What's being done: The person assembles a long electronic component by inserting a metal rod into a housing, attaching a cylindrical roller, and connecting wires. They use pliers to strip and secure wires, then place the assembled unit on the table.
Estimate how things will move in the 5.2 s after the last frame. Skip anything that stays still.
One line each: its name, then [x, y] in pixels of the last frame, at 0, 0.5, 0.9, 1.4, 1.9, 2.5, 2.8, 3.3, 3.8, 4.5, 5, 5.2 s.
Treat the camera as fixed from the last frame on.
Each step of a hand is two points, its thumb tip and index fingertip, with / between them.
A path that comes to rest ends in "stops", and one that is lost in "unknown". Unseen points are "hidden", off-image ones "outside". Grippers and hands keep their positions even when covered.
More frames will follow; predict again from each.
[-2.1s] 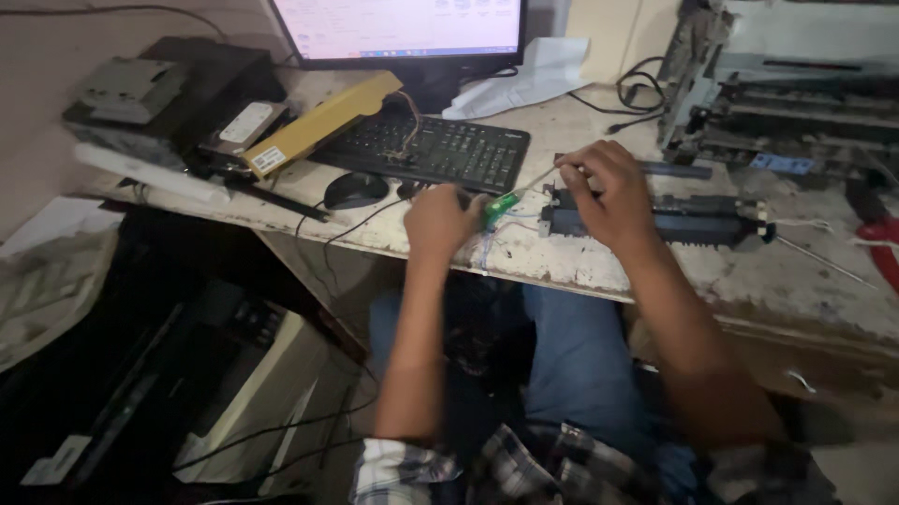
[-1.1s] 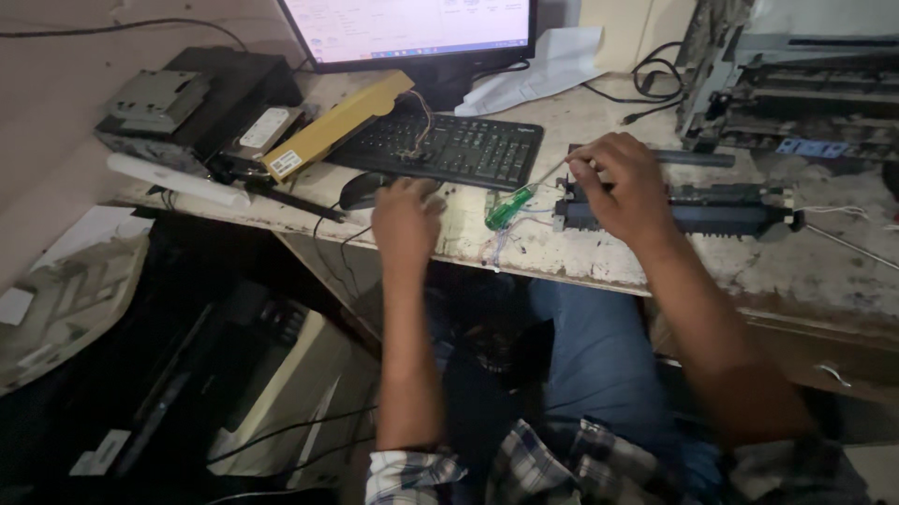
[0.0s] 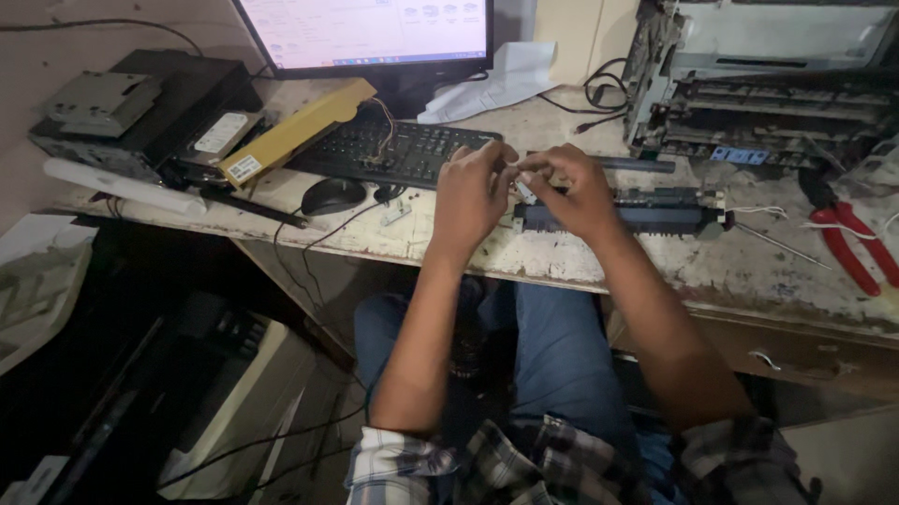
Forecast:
small metal bracket with spring: [520, 184] [513, 175] [515, 184] [516, 185] [511, 190] [510, 181] [505, 181] [514, 191] [521, 190] [516, 196] [520, 204] [519, 205]
left hand: [512, 169]/[510, 159] [510, 168]/[497, 158] [489, 191]/[496, 181] [479, 194]/[481, 185] [508, 170]/[506, 146] [500, 167]/[490, 146] [490, 171]/[484, 154] [502, 207]/[491, 170] [509, 208]/[502, 176] [496, 210]/[507, 189] [509, 207]/[511, 197] [510, 208]/[511, 200]
right hand: [524, 179]/[523, 167] [525, 190]/[520, 164] [519, 185]/[518, 171] [521, 177]/[521, 163] [515, 189]/[521, 180] [514, 196]/[520, 178] [516, 189]/[521, 178] [520, 177]/[518, 167] [522, 173]/[525, 172] [520, 182]/[518, 171] stops

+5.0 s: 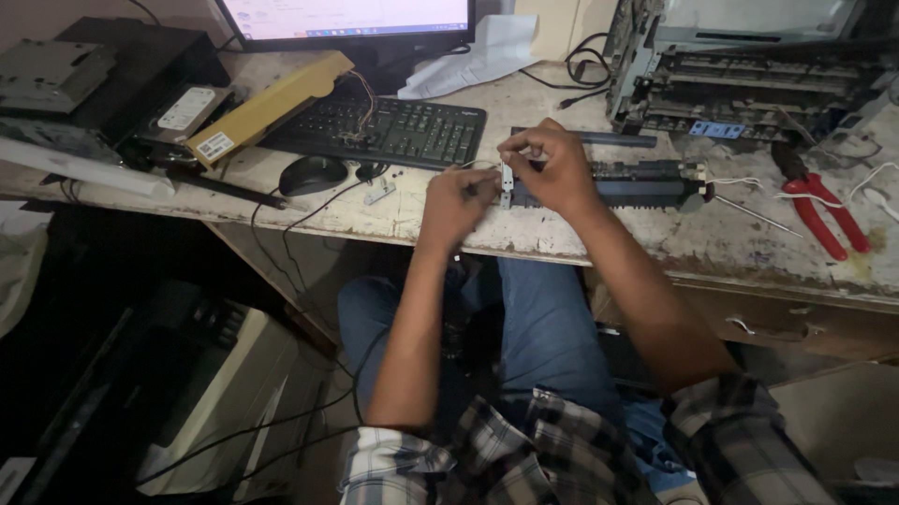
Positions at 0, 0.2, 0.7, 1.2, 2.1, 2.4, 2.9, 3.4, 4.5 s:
long black printer fuser assembly: [607, 185] [607, 185] [607, 185] [607, 185] [607, 185] [607, 185] [607, 185] [607, 185] [615, 218]
small metal bracket with spring: [506, 182] [505, 184] [506, 183] [506, 189] [507, 186] [507, 187] [506, 187] [508, 186] [613, 288]
left hand: [496, 185]/[497, 174] [497, 186]/[497, 177] [493, 190]/[500, 176] [494, 187]/[498, 173] [511, 206]/[497, 184] [511, 206]/[500, 177] [511, 206]/[495, 172] [510, 209]/[508, 160] [589, 308]/[597, 269]
right hand: [505, 157]/[504, 147] [506, 157]/[506, 147] [507, 156]/[506, 148] [512, 163]/[511, 153] [510, 171]/[510, 151] [510, 171]/[507, 153] [510, 173]/[506, 146] [517, 168]/[518, 119] [594, 313]/[618, 250]

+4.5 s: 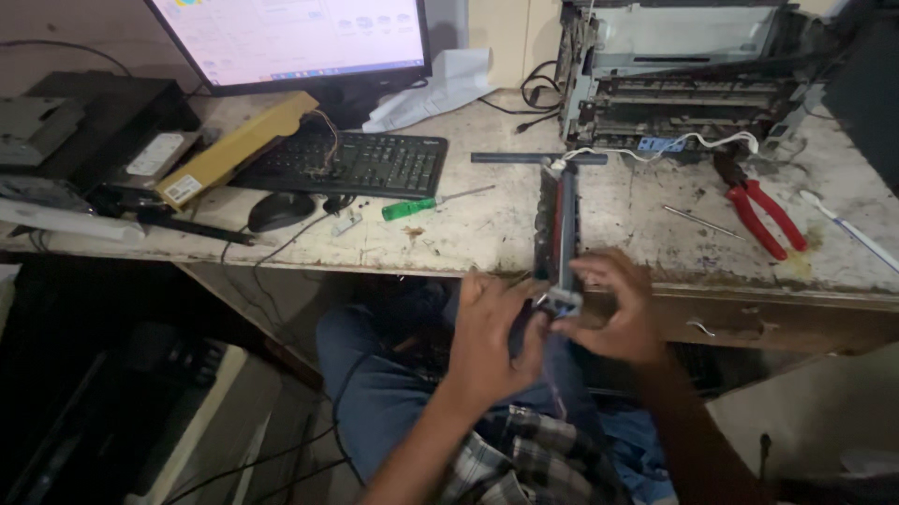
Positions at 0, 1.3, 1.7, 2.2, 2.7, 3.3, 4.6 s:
long black printer fuser assembly: [559, 231] [533, 177] [541, 175] [523, 176] [524, 178] [529, 178] [531, 181]
red-handled pliers: [750, 198] [750, 198] [751, 197] [753, 191] [814, 333] [575, 299] [546, 302]
small metal bracket with spring: [565, 297] [592, 222] [580, 201] [540, 191] [548, 191] [561, 202] [559, 204]
left hand: [541, 318]/[543, 281] [572, 255]/[586, 208] [572, 243]/[572, 194] [563, 227]/[532, 174] [570, 228]/[537, 175] [547, 230]/[554, 183] [562, 243]/[555, 194]
right hand: [554, 323]/[570, 261] [613, 240]/[620, 208] [741, 223]/[777, 223] [736, 211]/[785, 217] [764, 304]/[784, 282] [580, 338]/[537, 321] [532, 330]/[535, 305]

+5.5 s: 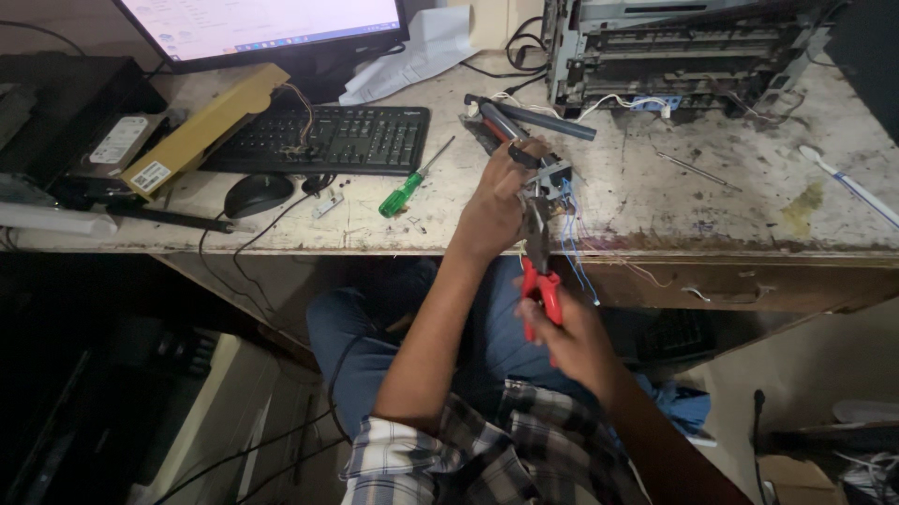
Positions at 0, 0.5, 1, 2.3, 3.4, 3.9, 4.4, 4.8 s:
red-handled pliers: [539, 276] [542, 279] [541, 280] [552, 283] [552, 288] [557, 288] [572, 283] [576, 285]
small metal bracket with spring: [552, 170] [553, 169] [545, 165] [554, 175] [555, 175] [559, 177] [568, 183] [569, 183]
left hand: [544, 191]/[530, 170] [551, 200]/[534, 172] [545, 198]/[535, 146] [552, 206]/[533, 180] [547, 204]/[544, 164] [555, 211]/[537, 177] [548, 214]/[560, 175] [553, 221]/[563, 171]
right hand: [531, 307]/[522, 286] [535, 306]/[523, 299] [528, 316]/[524, 299] [547, 313]/[535, 299] [545, 318]/[532, 302] [551, 321]/[549, 300] [573, 315]/[563, 308] [573, 317]/[564, 310]

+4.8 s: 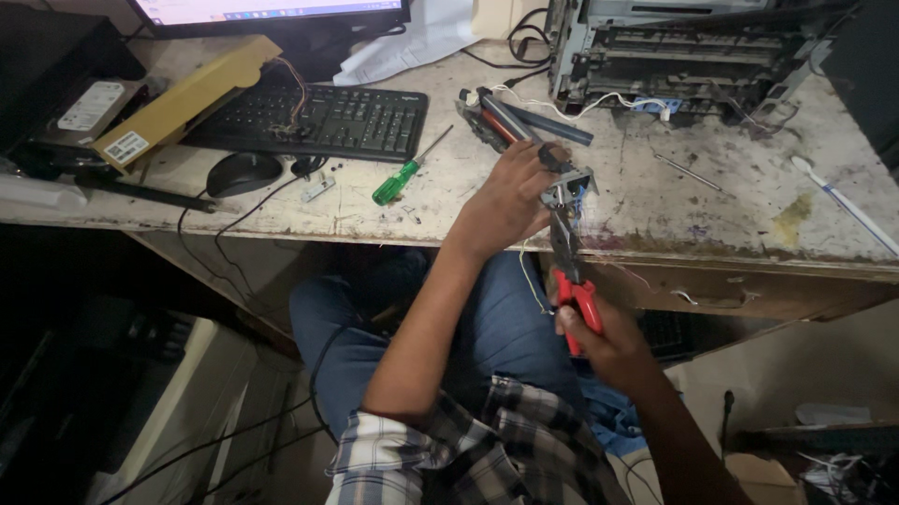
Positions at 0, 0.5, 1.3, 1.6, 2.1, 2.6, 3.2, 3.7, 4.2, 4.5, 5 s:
long black printer fuser assembly: [524, 143] [522, 142] [522, 142] [522, 142] [524, 142] [531, 190] [504, 207] [585, 172] [550, 187] [547, 183] [510, 165]
red-handled pliers: [572, 281] [554, 279] [539, 314] [757, 268] [730, 197] [738, 203] stops
small metal bracket with spring: [570, 177] [566, 174] [562, 172] [567, 171] [565, 169] [530, 226] [447, 235] [483, 122] [456, 139] [455, 132] [438, 104]
left hand: [551, 215]/[565, 164] [538, 204]/[561, 156] [550, 212]/[549, 164] [554, 212]/[547, 167] [552, 211]/[546, 168] [535, 261]/[526, 197] [456, 255]/[424, 199] [475, 194]/[488, 144] [533, 218]/[534, 166] [525, 200]/[524, 149] [522, 187]/[512, 140]
right hand: [566, 313]/[556, 305] [541, 296]/[536, 305] [535, 333]/[533, 317] [712, 261]/[731, 252] [726, 215]/[760, 201] [561, 221]/[558, 137] [541, 211]/[527, 165] [556, 216]/[606, 162] [591, 230]/[622, 178] [612, 249]/[646, 192] [595, 222]/[595, 211]

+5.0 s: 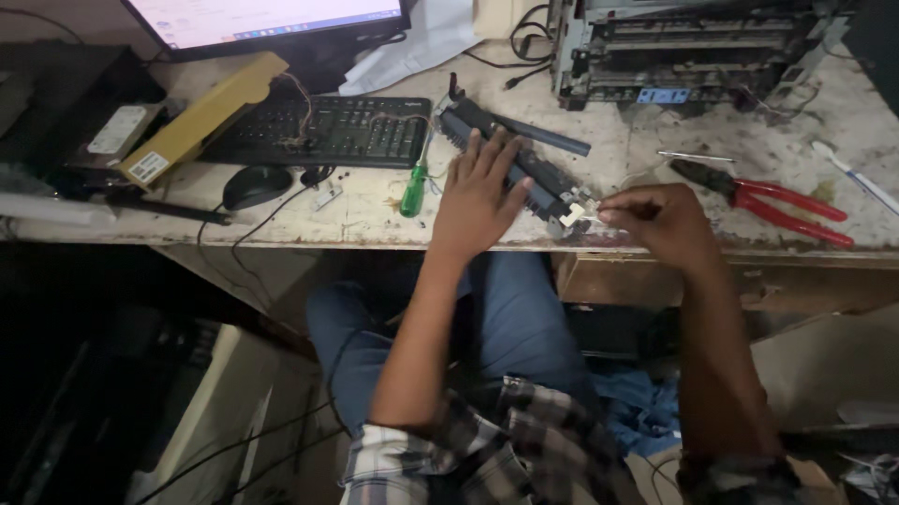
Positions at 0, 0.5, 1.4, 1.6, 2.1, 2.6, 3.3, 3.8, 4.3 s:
small metal bracket with spring: [326, 196] [326, 196] [316, 204] [316, 212] [606, 215] [610, 223] [592, 205] [584, 201] [572, 197]
left hand: [527, 186]/[516, 139] [535, 183]/[514, 136] [321, 206]/[305, 194] [337, 195]/[333, 195] [595, 230]/[594, 222] [588, 206]/[587, 199] [586, 150]/[560, 166] stops
right hand: [605, 218]/[605, 206] [605, 202]/[599, 178] [632, 184]/[624, 173] [635, 186]/[627, 177] [624, 209]/[616, 201] [628, 206]/[625, 199] [602, 184]/[602, 174] [597, 172]/[599, 166] [589, 173]/[595, 165]

